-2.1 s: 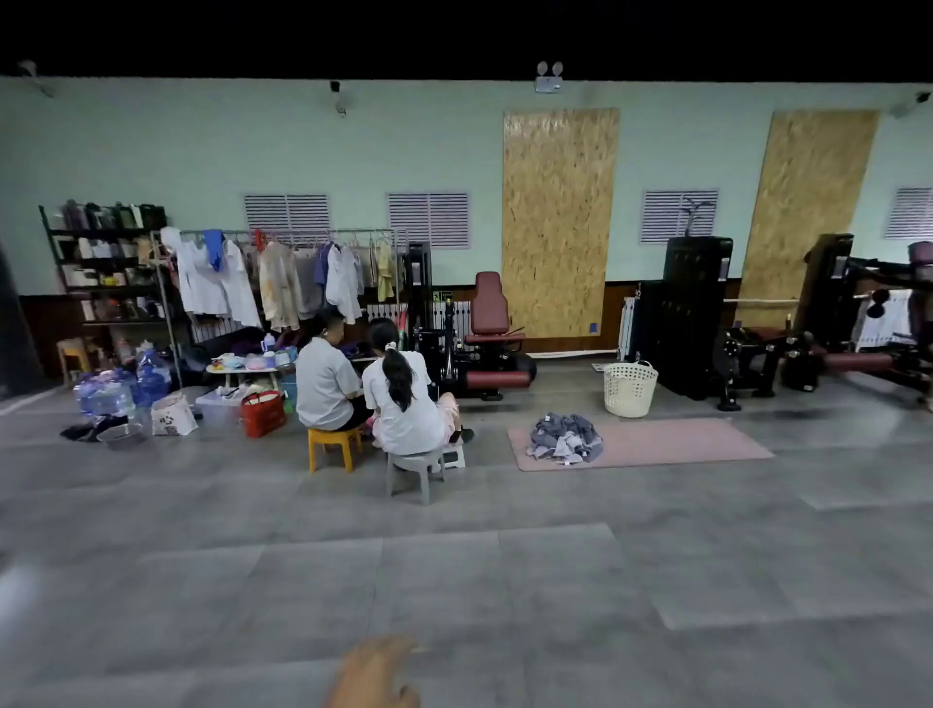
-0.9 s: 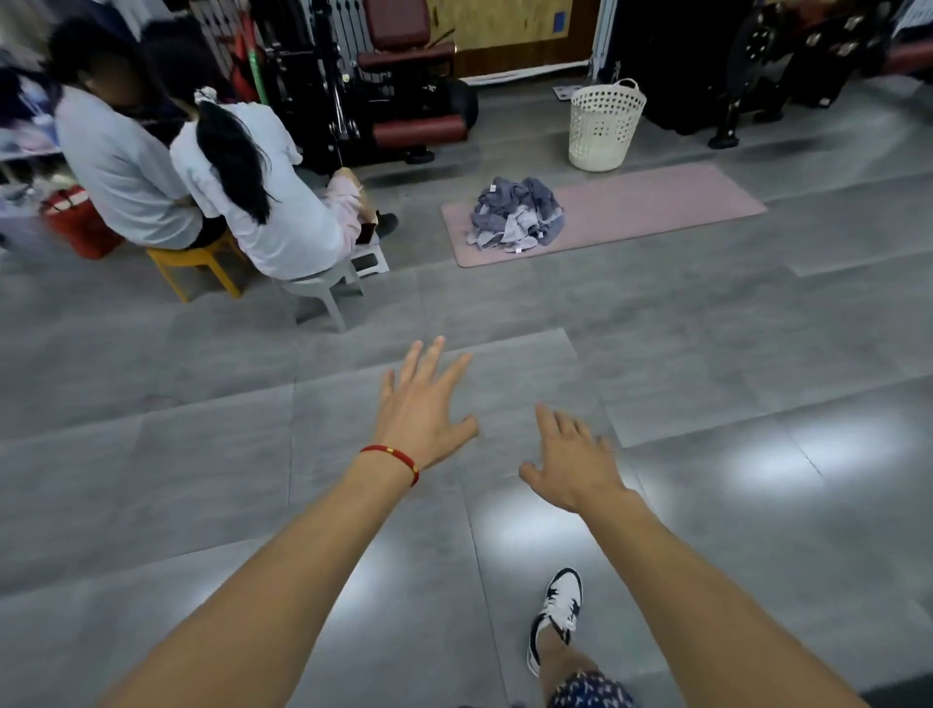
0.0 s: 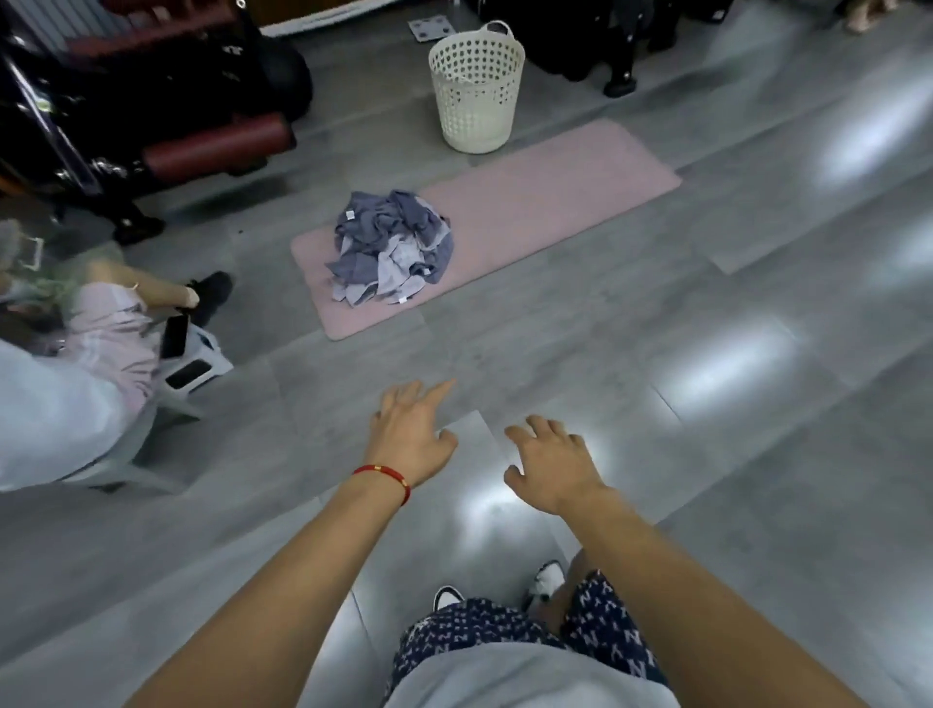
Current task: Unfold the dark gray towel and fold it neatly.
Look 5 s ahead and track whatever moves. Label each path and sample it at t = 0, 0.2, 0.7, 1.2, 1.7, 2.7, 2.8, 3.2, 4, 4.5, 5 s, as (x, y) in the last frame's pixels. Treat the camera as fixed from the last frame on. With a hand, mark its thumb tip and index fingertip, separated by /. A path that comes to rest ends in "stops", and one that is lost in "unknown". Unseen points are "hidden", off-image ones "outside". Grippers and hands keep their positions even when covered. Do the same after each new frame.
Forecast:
dark gray towel with white logo: (391, 228) (391, 228) (391, 228) (391, 228) (391, 228) (417, 206) (427, 211) (436, 211) (447, 208) (466, 209) (460, 207)
left hand: (445, 431)/(445, 386) (475, 315)/(484, 296) (531, 146)/(525, 137) (538, 68)/(534, 64) (527, 113)/(515, 113) (482, 182)/(482, 184) (488, 177)/(482, 177) (503, 197)/(496, 193) (498, 189)/(497, 194) (473, 176)/(473, 169) (456, 165)/(458, 165)
right hand: (510, 464)/(511, 425) (524, 364)/(522, 343) (569, 180)/(565, 174) (580, 88)/(576, 85) (557, 117)/(546, 112) (464, 179)/(456, 177) (474, 178)/(466, 175) (529, 184)/(512, 181) (526, 182)/(522, 178) (525, 185)/(521, 186) (523, 177)/(520, 174)

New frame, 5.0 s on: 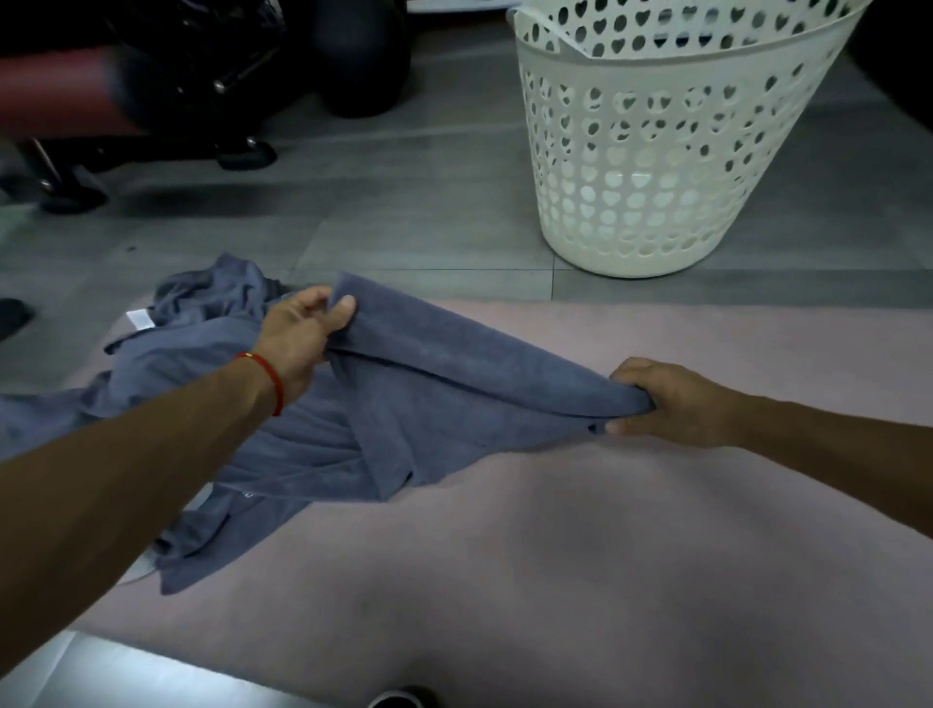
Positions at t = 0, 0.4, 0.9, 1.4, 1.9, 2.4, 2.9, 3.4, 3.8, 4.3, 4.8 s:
dark gray towel with white logo: (335, 423) (378, 392) (749, 427) (879, 465) (887, 505) (823, 476) (692, 424) (802, 467) (813, 470) (737, 511) (717, 511)
left hand: (355, 299)/(359, 304) (366, 250)/(364, 237) (856, 212)/(838, 203) outside (881, 493)/(896, 460) (494, 478)/(502, 453) (498, 310)/(489, 292) (492, 393)/(498, 388) (443, 416)/(437, 402) (405, 511)/(406, 503) (429, 466)/(430, 445)
right hand: (605, 434)/(611, 414) (703, 376)/(701, 361) outside outside outside (647, 474)/(608, 422) (591, 338)/(592, 315) (672, 471)/(637, 421) (649, 484)/(627, 453) (619, 599)/(600, 550) (620, 549)/(603, 530)

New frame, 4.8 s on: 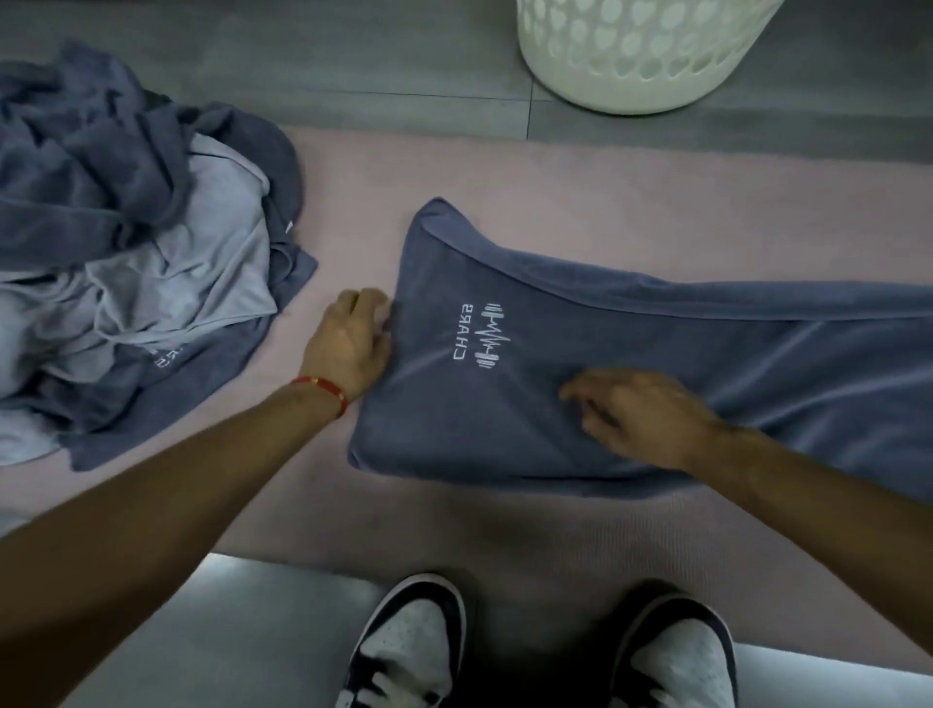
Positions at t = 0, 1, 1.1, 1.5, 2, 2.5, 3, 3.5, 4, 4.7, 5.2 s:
dark gray towel with white logo: (692, 372) (710, 350) (710, 350) (705, 365) (739, 378) (700, 383) (788, 417) (782, 396) (748, 372) (725, 401) (729, 407)
left hand: (376, 333)/(377, 310) (436, 286)/(443, 256) (450, 359)/(456, 336) (423, 479)/(441, 457) (501, 441)/(524, 427) (894, 429)/(932, 412) (921, 464)/outside (922, 313)/(923, 279) (889, 231)/(874, 225) (922, 338)/outside (919, 336)/outside
right hand: (584, 413)/(567, 396) (578, 330)/(573, 294) (562, 377)/(554, 350) (573, 492)/(568, 476) (711, 451)/(695, 427) outside outside outside outside outside outside

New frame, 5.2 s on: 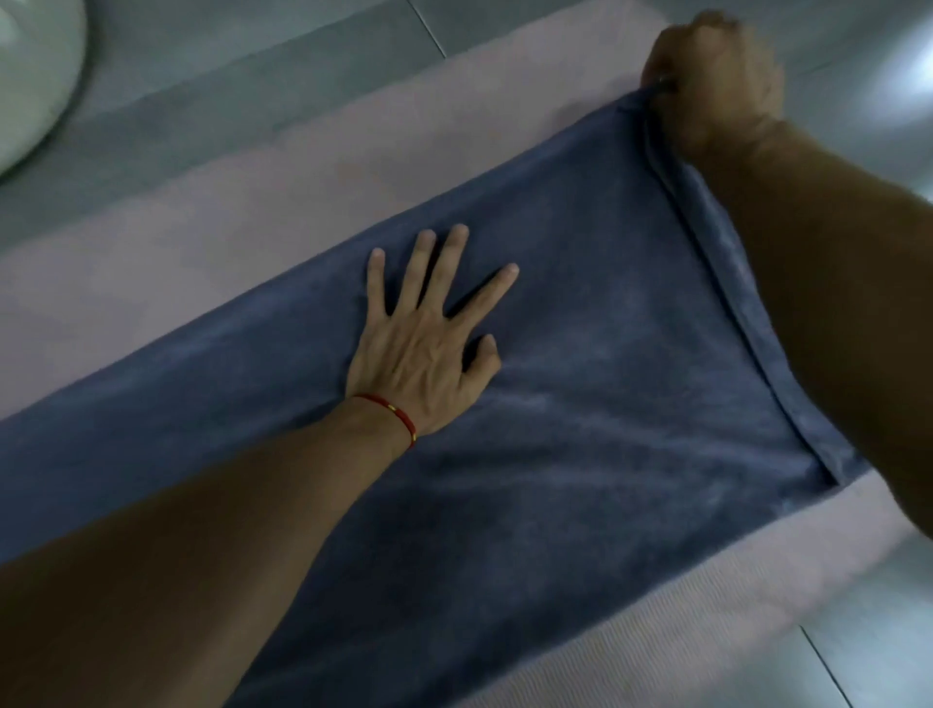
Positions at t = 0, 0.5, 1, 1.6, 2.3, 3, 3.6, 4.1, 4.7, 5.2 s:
dark gray towel with white logo: (408, 460) (372, 446) (372, 446) (372, 446) (310, 478) (406, 422) (473, 377) (489, 353) (491, 352) (537, 376)
left hand: (486, 333)/(501, 261) (463, 310)/(458, 242) outside outside outside outside (382, 153)/(393, 131) (679, 57)/(678, 47) (681, 96)/(700, 93) outside
right hand: (666, 104)/(657, 85) (489, 340)/(539, 278) (445, 361)/(492, 289) outside outside outside (843, 520)/(811, 533) (918, 441)/(886, 434) (893, 427)/(886, 422) outside

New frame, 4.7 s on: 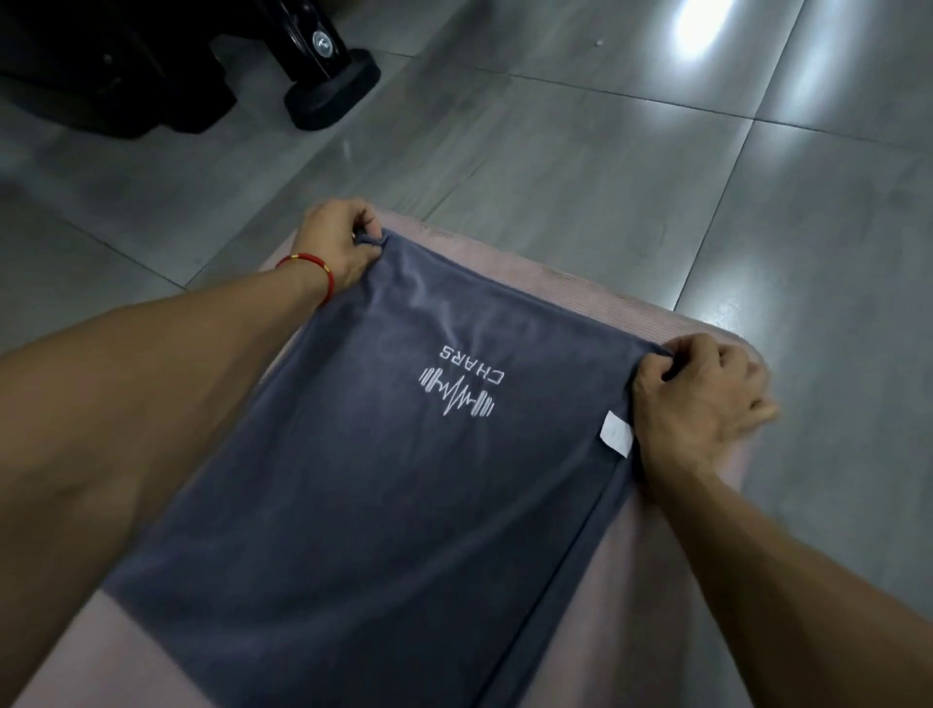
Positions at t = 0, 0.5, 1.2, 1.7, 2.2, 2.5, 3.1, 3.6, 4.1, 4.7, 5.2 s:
dark gray towel with white logo: (401, 482) (381, 519) hidden hidden hidden outside outside outside outside outside outside
left hand: (366, 248)/(374, 240) (50, 339)/(43, 330) unknown
right hand: (670, 361)/(671, 359) (707, 361)/(656, 319) unknown

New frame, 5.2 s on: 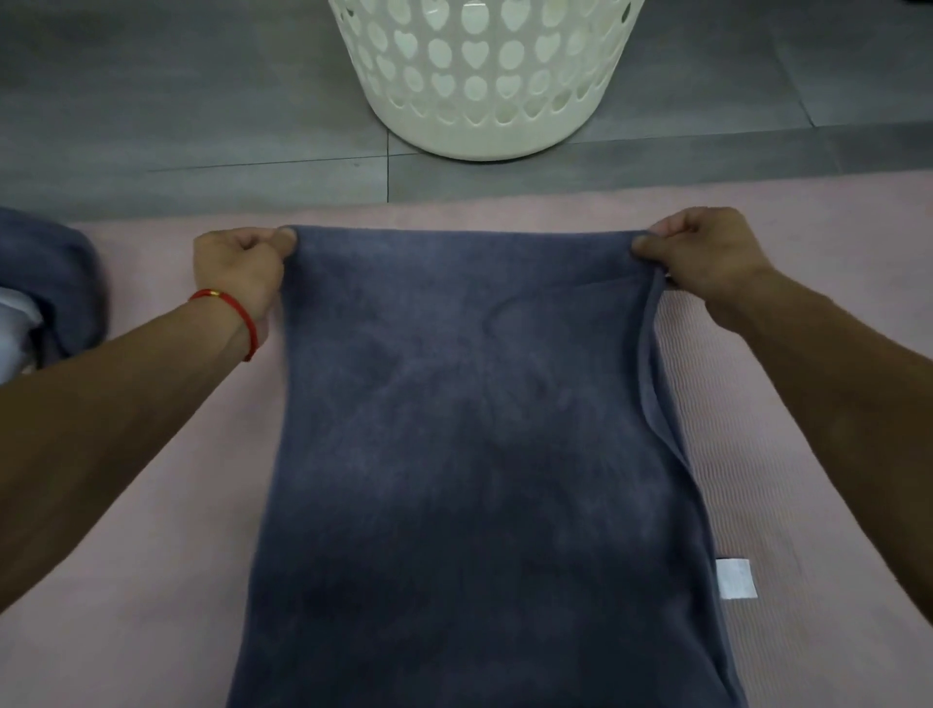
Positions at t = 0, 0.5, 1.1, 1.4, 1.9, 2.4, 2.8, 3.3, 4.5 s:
dark gray towel with white logo: (478, 460) (480, 448) (475, 449) (482, 449) (473, 451) (473, 451) (473, 451) (473, 446) (485, 440)
left hand: (295, 231)/(296, 239) (300, 221)/(293, 226) (308, 232)/(304, 232) (319, 244)/(308, 244) (401, 313)/(387, 263) (416, 588)/(418, 508) outside/(411, 684) (317, 702)/(344, 652) (252, 422)/(247, 411)
right hand: (633, 241)/(646, 239) (667, 191)/(665, 191) (637, 211)/(645, 210) (645, 223)/(649, 215) (549, 309)/(563, 253) (577, 614)/(552, 530) outside/(620, 668) (699, 691)/(694, 669) (716, 396)/(706, 393)

